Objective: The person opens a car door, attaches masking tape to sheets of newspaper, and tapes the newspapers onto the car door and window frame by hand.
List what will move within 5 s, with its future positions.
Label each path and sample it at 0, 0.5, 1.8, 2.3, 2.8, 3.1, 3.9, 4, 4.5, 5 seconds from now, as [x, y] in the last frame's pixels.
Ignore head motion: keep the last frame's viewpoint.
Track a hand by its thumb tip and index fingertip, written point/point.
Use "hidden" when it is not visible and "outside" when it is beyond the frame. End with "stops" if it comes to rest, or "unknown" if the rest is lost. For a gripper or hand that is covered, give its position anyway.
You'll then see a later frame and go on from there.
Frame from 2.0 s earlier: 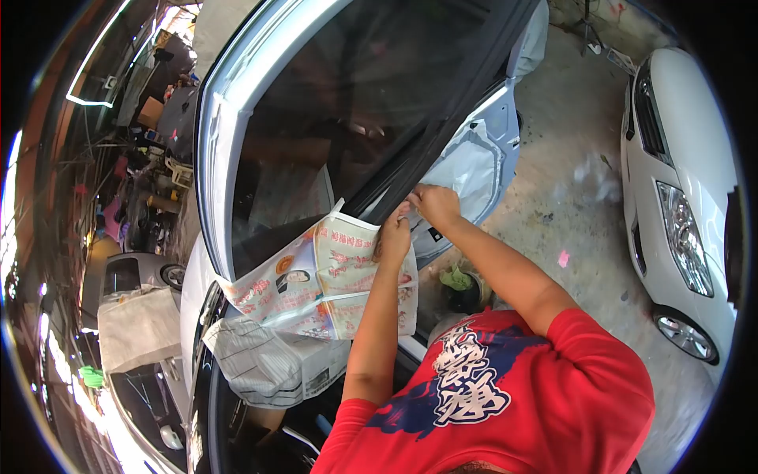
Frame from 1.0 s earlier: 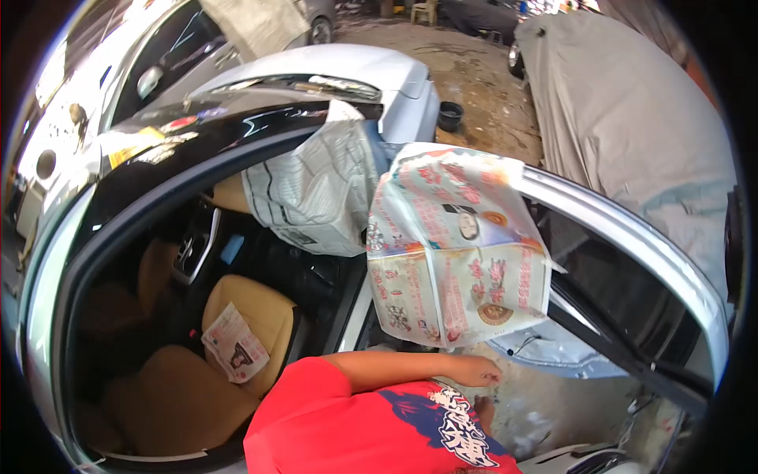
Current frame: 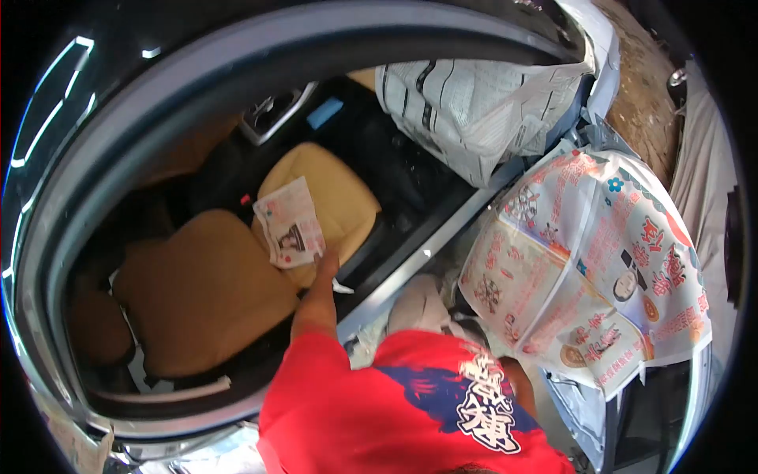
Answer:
newspaper sheet with red print and a man's portrait: [289, 223] [291, 226] [477, 349] [470, 369] [462, 368] [467, 369] [413, 344] [412, 341] [431, 378] [440, 372]
roll of masking tape: hidden hidden [497, 390] [502, 395] [492, 390] [501, 394] [515, 376] [517, 373] [527, 359] [505, 348]
left hand: [336, 253]/[336, 250] [305, 237]/[302, 235] [467, 410]/[470, 395] [463, 408]/[469, 392] [458, 408]/[461, 394] [465, 408]/[467, 395] [305, 376]/[312, 373] [311, 379]/[316, 376] [388, 446]/[391, 444] [351, 407]/[359, 388]
right hand: [493, 372]/[493, 368] [494, 377]/[497, 372] [474, 408]/[477, 385] [477, 412]/[479, 393] [470, 406]/[469, 391] [477, 408]/[477, 398] [507, 393]/[502, 389] [505, 383]/[501, 379] [486, 373]/[501, 353] [466, 362]/[471, 362]

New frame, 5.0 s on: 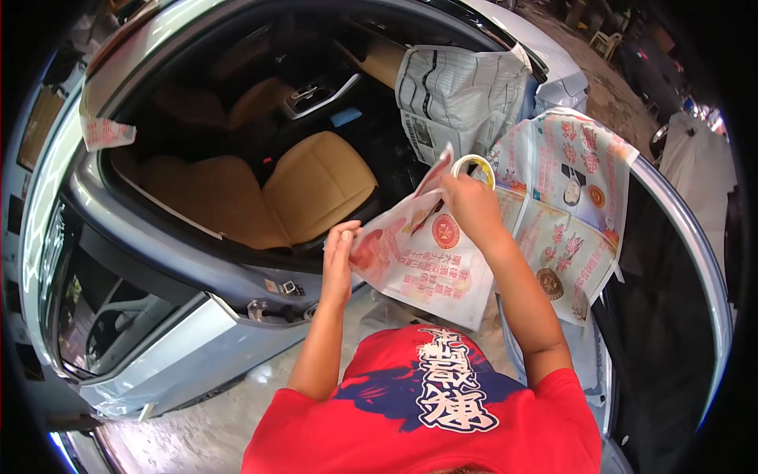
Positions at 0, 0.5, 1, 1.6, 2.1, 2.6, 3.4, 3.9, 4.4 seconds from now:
newspaper sheet with red print and a man's portrait: [424, 251] [417, 246] [413, 246] [428, 257] [295, 333] [234, 448] [178, 452] [109, 369] [109, 349]
roll of masking tape: [474, 173] [457, 203] [491, 203] [487, 178] [473, 237] [210, 388] [215, 334] [201, 315] [201, 310]
left hand: [349, 230]/[357, 223] [396, 238]/[395, 230] [380, 241]/[377, 213] [379, 274]/[375, 255] [215, 377]/[220, 369] [201, 472]/[199, 467] [111, 463]/[108, 460] [34, 305]/[28, 302] [31, 286]/[28, 282]
right hand: [447, 194]/[451, 190] [434, 231]/[440, 225] [458, 219]/[465, 219] [453, 200]/[462, 187] [434, 267]/[437, 245] [234, 418]/[229, 415] [217, 365]/[222, 359] [193, 334]/[202, 329] [190, 315]/[198, 311]

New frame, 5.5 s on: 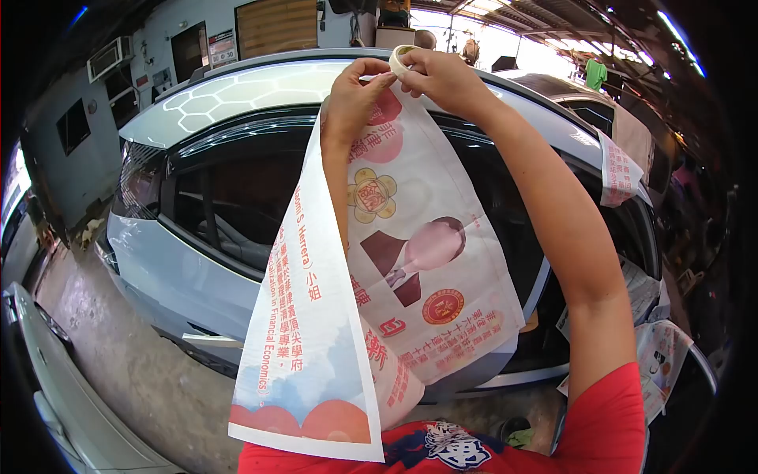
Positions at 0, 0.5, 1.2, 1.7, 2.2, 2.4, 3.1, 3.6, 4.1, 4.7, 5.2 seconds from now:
newspaper sheet with red print and a man's portrait: [385, 267] [384, 269] [385, 269] [385, 266] [390, 271] [386, 268] [384, 269] [382, 269] [388, 270] [390, 270] [411, 276]
roll of masking tape: [409, 63] [415, 64] [417, 60] [410, 64] [469, 190] [474, 181] [472, 138] [464, 145] [498, 199] [544, 283] [562, 327]
left hand: [392, 75]/[390, 71] [391, 74]/[393, 75] [389, 75]/[389, 77] [384, 68]/[380, 65] [390, 73]/[385, 72] [386, 69]/[382, 67] [365, 57]/[360, 60] [368, 61]/[361, 55] [392, 81]/[374, 64] [464, 146]/[421, 93] [484, 194]/[465, 157]
right hand: [398, 71]/[400, 68] [397, 73]/[406, 73] [402, 77]/[406, 72] [395, 75]/[401, 69] [478, 209]/[467, 193] [490, 200]/[479, 184] [482, 146]/[480, 118] [475, 150]/[469, 126] [499, 197]/[490, 175] [498, 208]/[491, 187] [558, 335]/[558, 316]

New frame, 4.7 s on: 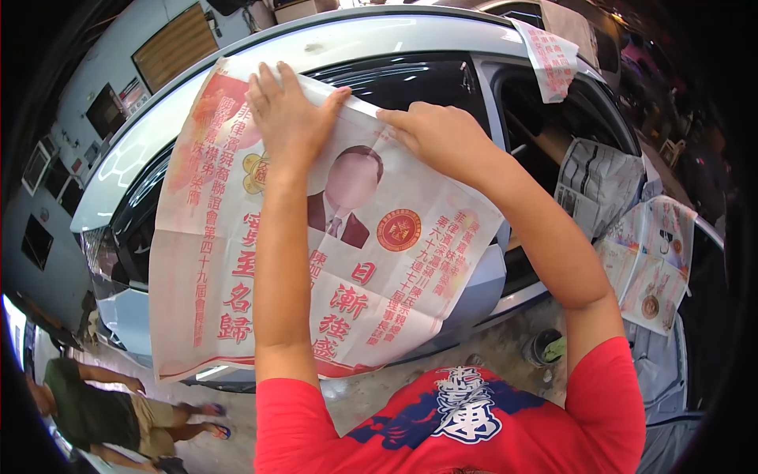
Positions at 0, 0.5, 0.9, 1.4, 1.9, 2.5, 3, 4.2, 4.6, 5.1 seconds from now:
newspaper sheet with red print and a man's portrait: [322, 243] [341, 241] [324, 242] [323, 241] [332, 235] [353, 228] [348, 243] [518, 291] [609, 329] [637, 312]
roll of masking tape: [496, 196] [541, 235] [533, 224] [516, 216] [521, 223] [544, 225] [557, 225] [658, 305] [693, 396] [703, 376]
left hand: [346, 90]/[280, 62] [387, 128]/[349, 100] [490, 257]/[498, 217] [491, 263]/[500, 227] [499, 219]/[510, 199] [520, 220]/[512, 216] [523, 227]/[515, 223] [444, 193]/[506, 166] [524, 279]/[525, 272] [574, 232]/[573, 225]
right hand: [403, 136]/[389, 117] [540, 244]/[532, 224] [535, 238]/[524, 217] [521, 229]/[510, 212] [521, 227]/[523, 217] [539, 243]/[539, 229] [546, 241]/[545, 228] [641, 314]/[639, 316] [688, 392]/[688, 388] [692, 378]/[694, 372]

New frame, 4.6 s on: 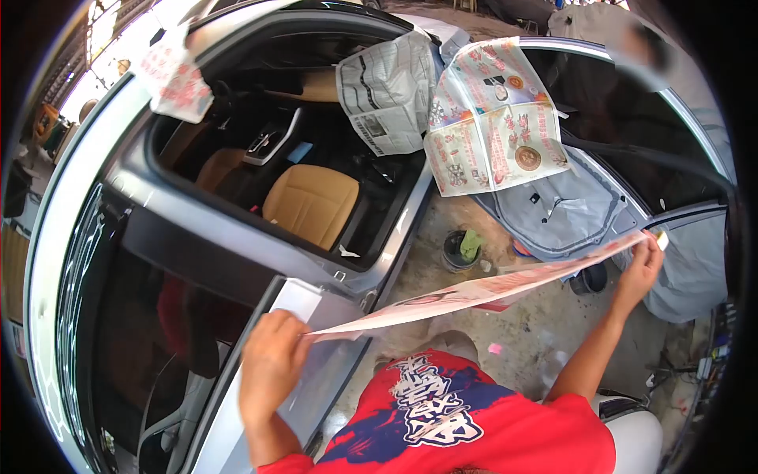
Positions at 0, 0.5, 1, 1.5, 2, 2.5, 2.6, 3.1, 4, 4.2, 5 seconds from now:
newspaper sheet with red print and a man's portrait: [468, 294] [510, 206] [471, 164] [429, 48] [408, 64] [432, 47] [428, 67] [433, 70] [422, 78] [425, 75] [428, 81]
roll of masking tape: [657, 241] [651, 197] [590, 242] [480, 45] [457, 85] hidden hidden hidden [451, 69] [459, 70] [448, 71]
left hand: [310, 337]/[303, 333] [371, 179]/[366, 172] [399, 74]/[386, 68] [403, 43]/[403, 35] [379, 28]/[374, 22] [420, 6]/[427, 0] [426, 16]/[432, 10] [424, 57]/[428, 50] [428, 54]/[426, 53] [431, 52]/[431, 51] [437, 58]/[435, 60]
right hand: [645, 241]/[643, 234] [637, 208]/[635, 200] [587, 242]/[584, 238] [472, 73]/[467, 57] [449, 98]/[449, 96] [459, 84]/[455, 88] [457, 76]/[453, 82] [448, 66]/[443, 71] [440, 74]/[444, 71] [451, 79]/[451, 73] [441, 78]/[440, 73]

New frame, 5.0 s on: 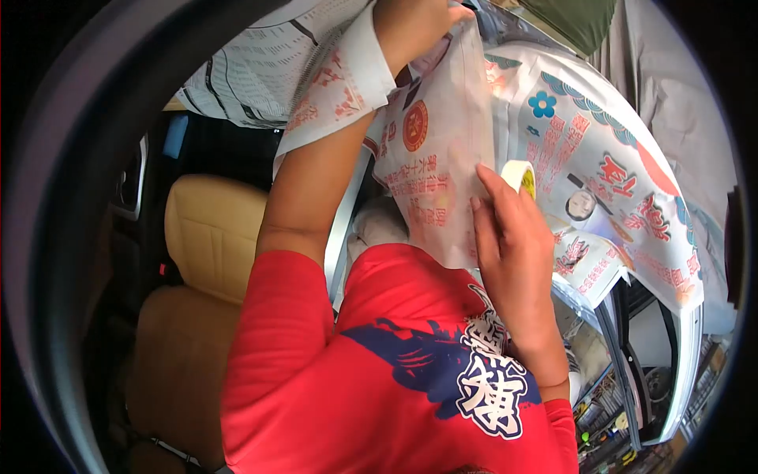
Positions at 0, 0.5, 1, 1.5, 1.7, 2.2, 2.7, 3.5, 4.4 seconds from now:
newspaper sheet with red print and a man's portrait: [429, 142] [438, 142] [445, 142] [440, 144] [437, 147] [437, 147] [440, 145] [441, 131] [420, 130]
roll of masking tape: [518, 180] [518, 183] [531, 182] [527, 178] [520, 176] [517, 177] [515, 174] [503, 192] hidden
left hand: [467, 9]/[454, 6] [476, 8]/[459, 1] [481, 9]/[462, 3] [476, 1]/outside [460, 10]/[464, 0] [461, 36]/[481, 21] [466, 40]/[483, 22] [459, 37]/[491, 23] [458, 36]/[487, 20]
right hand: [482, 204]/[483, 169] [485, 200]/[489, 168] [499, 202]/[504, 169] [495, 201]/[498, 171] [488, 201]/[491, 172] [475, 209]/[481, 176] [473, 211]/[478, 183] [462, 221]/[463, 194] [430, 212]/[437, 181]

